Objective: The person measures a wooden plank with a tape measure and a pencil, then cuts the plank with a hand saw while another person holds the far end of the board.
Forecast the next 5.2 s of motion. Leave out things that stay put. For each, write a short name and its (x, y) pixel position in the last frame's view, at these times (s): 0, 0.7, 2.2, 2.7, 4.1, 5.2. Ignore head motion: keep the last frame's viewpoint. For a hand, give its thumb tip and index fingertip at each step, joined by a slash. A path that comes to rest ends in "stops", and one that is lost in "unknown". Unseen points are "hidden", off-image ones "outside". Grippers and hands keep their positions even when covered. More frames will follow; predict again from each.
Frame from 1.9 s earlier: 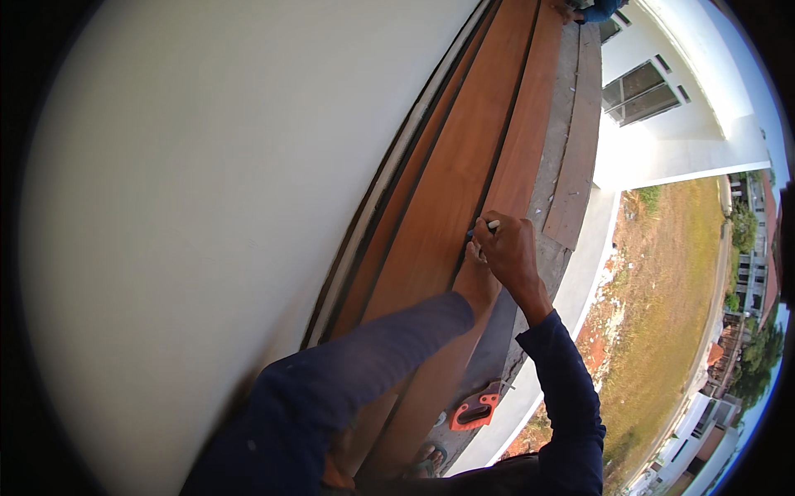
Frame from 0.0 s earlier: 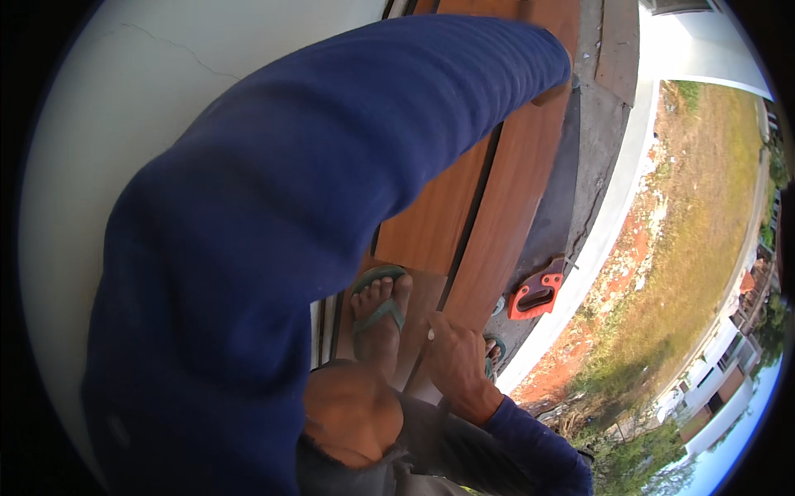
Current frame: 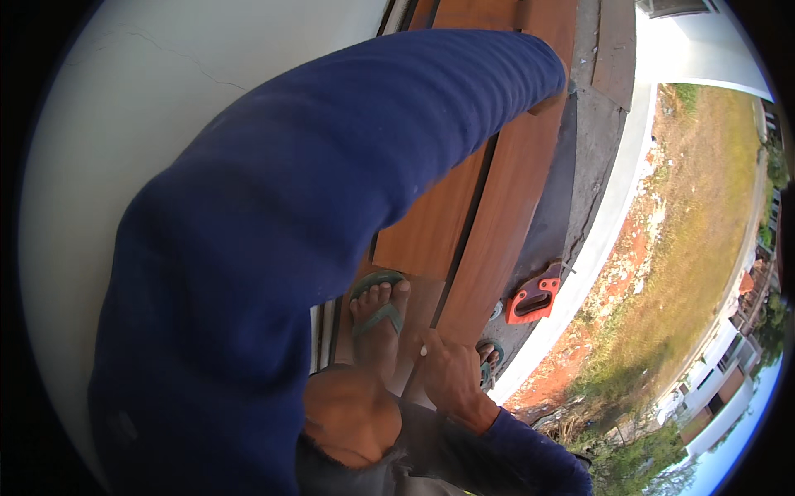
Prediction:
narrow brown wooden plank: (517, 186) outside (549, 15) hidden (551, 15) (543, 8)
blue pencil: (425, 350) outside hidden hidden hidden hidden
left hand: (519, 103)/(520, 99) (521, 119)/(520, 114) (498, 160)/(522, 114) unknown
right hand: (425, 345)/(428, 339) outside (632, 392)/(654, 369) (617, 405)/(643, 383) (610, 404)/(643, 380) (607, 403)/(638, 378)

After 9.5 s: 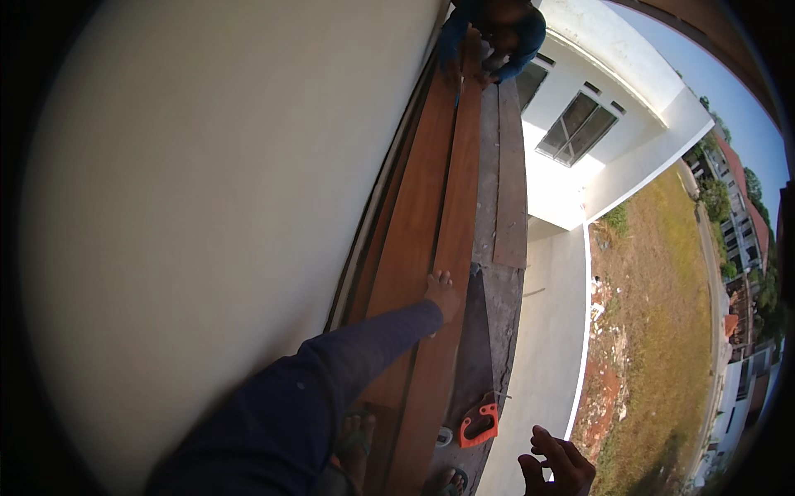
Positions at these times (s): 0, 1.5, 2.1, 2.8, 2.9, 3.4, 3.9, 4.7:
right hand: (531, 457)/(543, 430) (419, 446)/(459, 434) (405, 447)/(437, 435) stops

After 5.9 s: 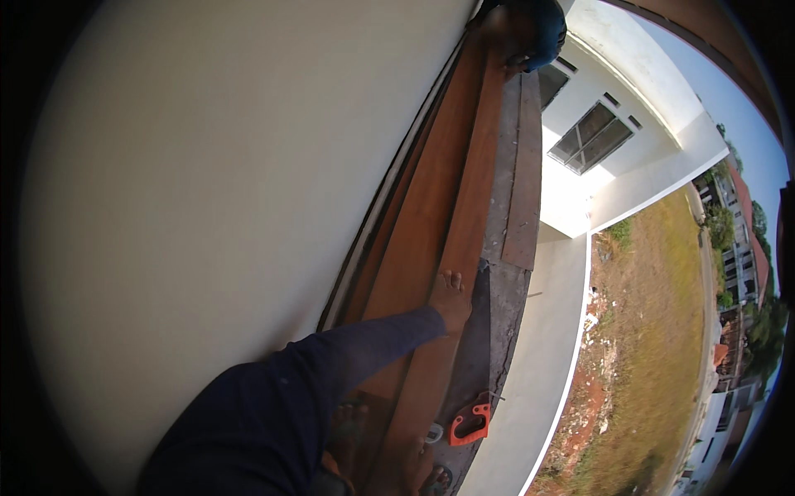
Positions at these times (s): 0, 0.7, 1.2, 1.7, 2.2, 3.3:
wide brown wooden plank: (425, 213) (425, 213) (425, 213) (425, 213) (439, 218) (476, 236)
narrow brown wooden plank: (470, 221) (426, 216) (409, 203) (428, 208) (393, 244) (383, 273)
left hand: (455, 317)/(462, 289) (500, 365)/(513, 339) (502, 359)/(515, 325) (448, 335)/(448, 289) (355, 449)/(336, 398) (331, 409)/(310, 391)
right hand: (418, 440)/(420, 444) (428, 447)/(427, 456) (399, 416)/(396, 431) (386, 380)/(392, 378) (377, 364)/(380, 359) (475, 401)/(470, 392)

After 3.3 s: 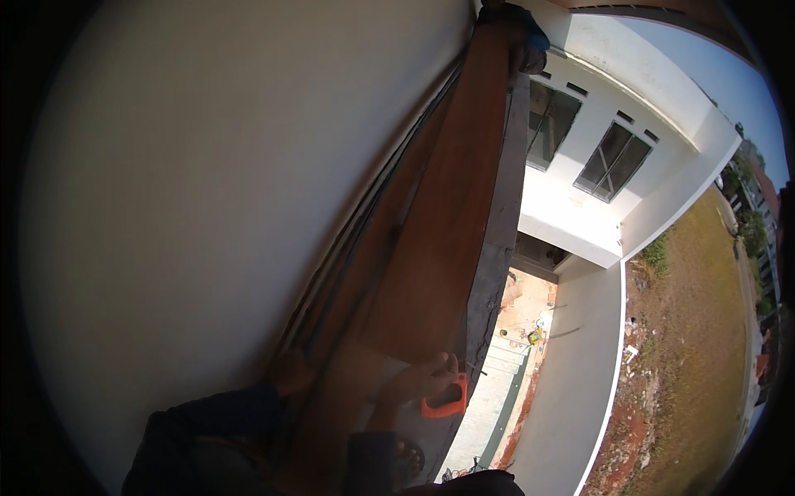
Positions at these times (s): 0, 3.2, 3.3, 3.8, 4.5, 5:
hand saw with orange handle: (447, 393) (451, 374) (453, 376) (467, 378) (573, 365) (644, 411)
wide brown wooden plank: (450, 211) (423, 243) (427, 243) (430, 223) (455, 234) (460, 238)
narrow brown wooden plank: (373, 248) (386, 219) stops
left hand: (313, 369)/(299, 353) (363, 306)/(340, 306) (366, 307)/(343, 307) (386, 302)/(378, 307) (391, 378)/(388, 377) (426, 303)/(418, 309)
right hand: (443, 356)/(442, 352) (453, 391)/(478, 401) (455, 397)/(481, 407) (476, 409)/(489, 410) (580, 415)/(596, 413) (651, 467)/(658, 463)

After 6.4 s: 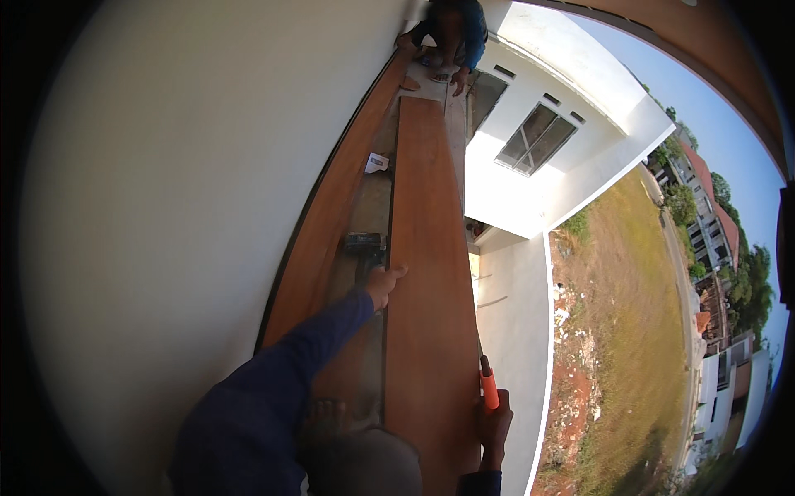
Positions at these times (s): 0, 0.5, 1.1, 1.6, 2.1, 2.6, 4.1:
hand saw with orange handle: (486, 366) (552, 352) (607, 368) (670, 383) (680, 410) (626, 393) (580, 395)
wide brown wooden plank: (431, 279) (420, 259) (408, 251) (412, 274) (410, 279) (389, 300) (368, 376)
left hand: (405, 265)/(401, 272) (401, 277)/(396, 279) (383, 328)/(381, 329) (359, 425)/(352, 418) (380, 353)/(376, 357) (346, 417)/(341, 415) (353, 345)/(351, 362)
right hand: (483, 399)/(490, 399) (551, 400)/(561, 398) (600, 439)/(623, 434) outside outside (596, 464)/(617, 462) (536, 424)/(559, 431)

